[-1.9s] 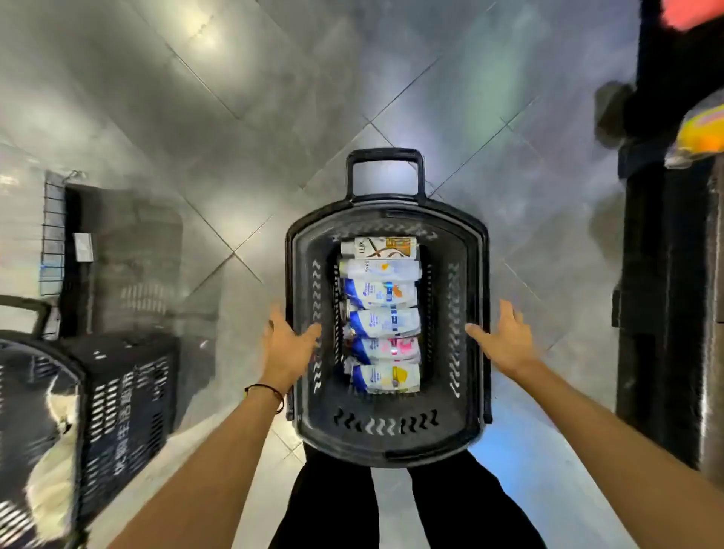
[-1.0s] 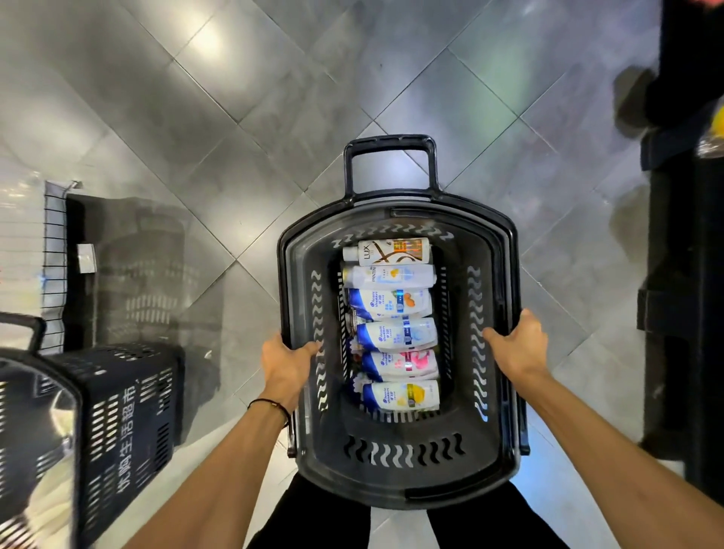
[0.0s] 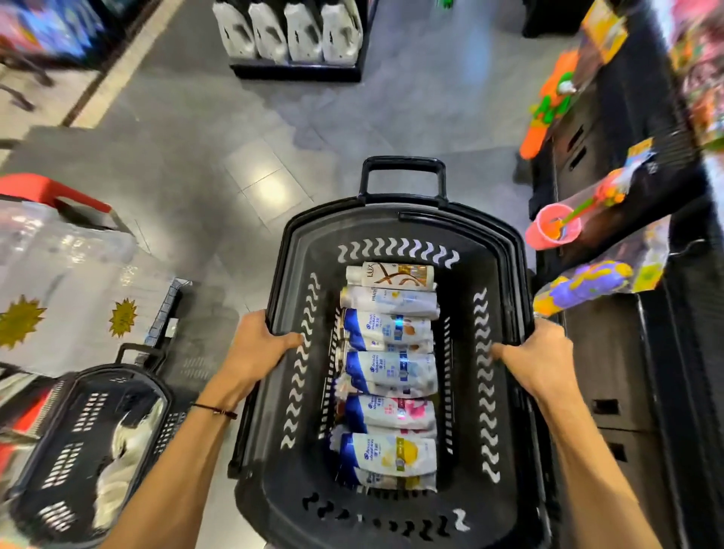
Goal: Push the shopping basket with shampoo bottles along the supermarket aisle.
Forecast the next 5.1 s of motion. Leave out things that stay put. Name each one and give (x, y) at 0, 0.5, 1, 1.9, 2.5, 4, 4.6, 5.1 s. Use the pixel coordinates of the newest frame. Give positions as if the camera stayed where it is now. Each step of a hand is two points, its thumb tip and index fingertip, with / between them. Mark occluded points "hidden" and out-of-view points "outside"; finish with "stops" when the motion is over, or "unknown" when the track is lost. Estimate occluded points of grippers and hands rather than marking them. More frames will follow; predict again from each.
black plastic shopping basket: (393, 385) (414, 252) (440, 127) outside outside outside (426, 6) (427, 6)
white Pantene bottle with gold cap: (390, 302) (413, 207) (439, 104) outside outside outside (424, 8) (423, 9)
white and gold LUX bottle: (391, 276) (414, 186) (441, 87) outside outside outside (424, 3) (424, 4)
Head & Shoulders bottle with blue label: (391, 371) (412, 262) (435, 146) outside outside outside (424, 25) (425, 27)
Head & Shoulders bottle with almond label: (388, 331) (410, 230) (435, 121) outside outside outside (423, 17) (422, 19)
Head & Shoulders bottle with lemon label: (389, 454) (409, 330) (426, 193) (446, 10) outside (416, 20) (415, 45) (416, 48)
left hand: (302, 342)/(297, 328) (330, 229)/(329, 215) (370, 102)/(367, 94) outside outside outside (403, 1)/(399, 2) outside
right hand: (488, 344)/(514, 335) (515, 235)/(535, 227) (528, 114)/(553, 112) outside outside outside outside/(456, 0) outside

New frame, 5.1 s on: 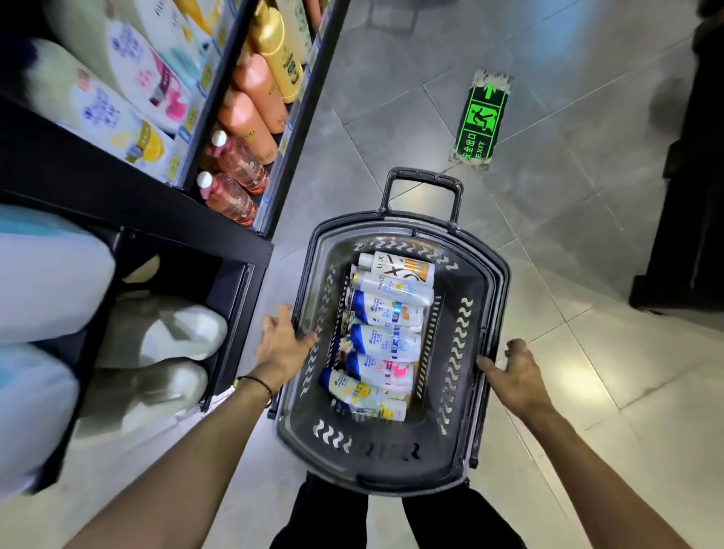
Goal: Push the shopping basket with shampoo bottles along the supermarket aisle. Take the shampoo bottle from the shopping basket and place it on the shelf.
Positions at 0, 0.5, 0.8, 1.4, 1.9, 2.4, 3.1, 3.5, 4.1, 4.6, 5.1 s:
white Pantene bottle with gold cap: (393, 289) (393, 289) (393, 289) (393, 289) (393, 289) (393, 289) (393, 289) (383, 286) (382, 330) (378, 360) (370, 375)
white and gold LUX bottle: (397, 268) (397, 268) (397, 268) (397, 268) (397, 268) (397, 268) (397, 268) (397, 268) (397, 268) (389, 272) (380, 272)
left hand: (317, 335)/(294, 314) (207, 368)/(169, 304) outside unknown
right hand: (478, 360)/(503, 352) (460, 403)/(425, 283) unknown

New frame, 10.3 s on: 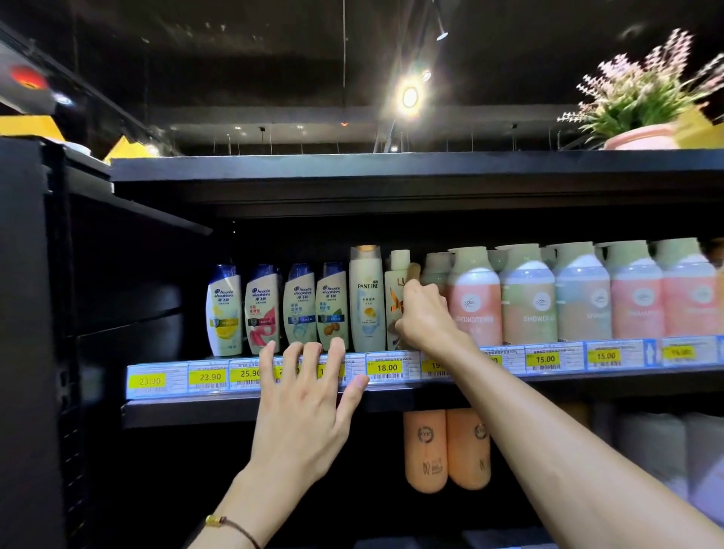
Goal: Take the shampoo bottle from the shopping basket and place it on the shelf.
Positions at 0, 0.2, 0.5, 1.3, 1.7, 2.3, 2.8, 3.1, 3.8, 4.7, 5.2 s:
left hand: (355, 375)/(331, 350) (354, 373)/(331, 352) (353, 374)/(329, 354) outside/(334, 529) outside outside unknown
right hand: (402, 320)/(409, 302) (402, 323)/(406, 310) (412, 318)/(418, 292) outside/(434, 518) outside outside unknown

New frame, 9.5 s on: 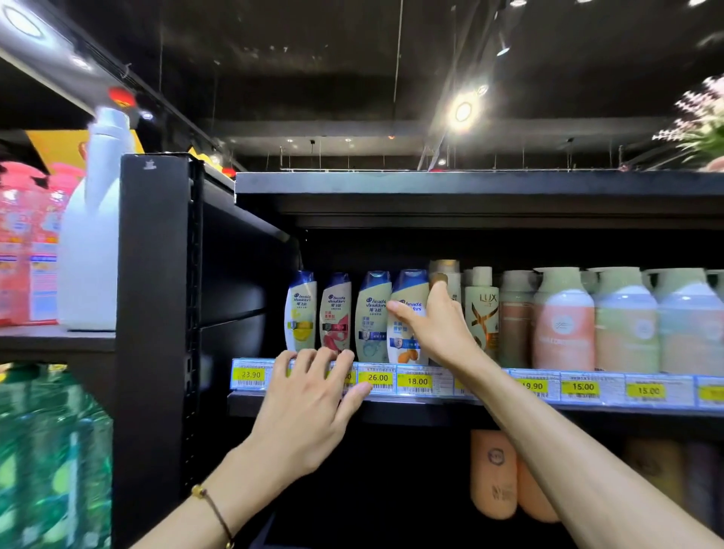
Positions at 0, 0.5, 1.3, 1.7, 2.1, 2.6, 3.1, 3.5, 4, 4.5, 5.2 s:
left hand: (361, 381)/(345, 364) (359, 385)/(344, 363) (356, 390)/(343, 361) (341, 403)/(332, 355) outside/(235, 537) outside unknown
right hand: (391, 299)/(422, 305) (400, 337)/(417, 266) (417, 326)/(427, 295) (386, 393)/(399, 347) outside outside unknown

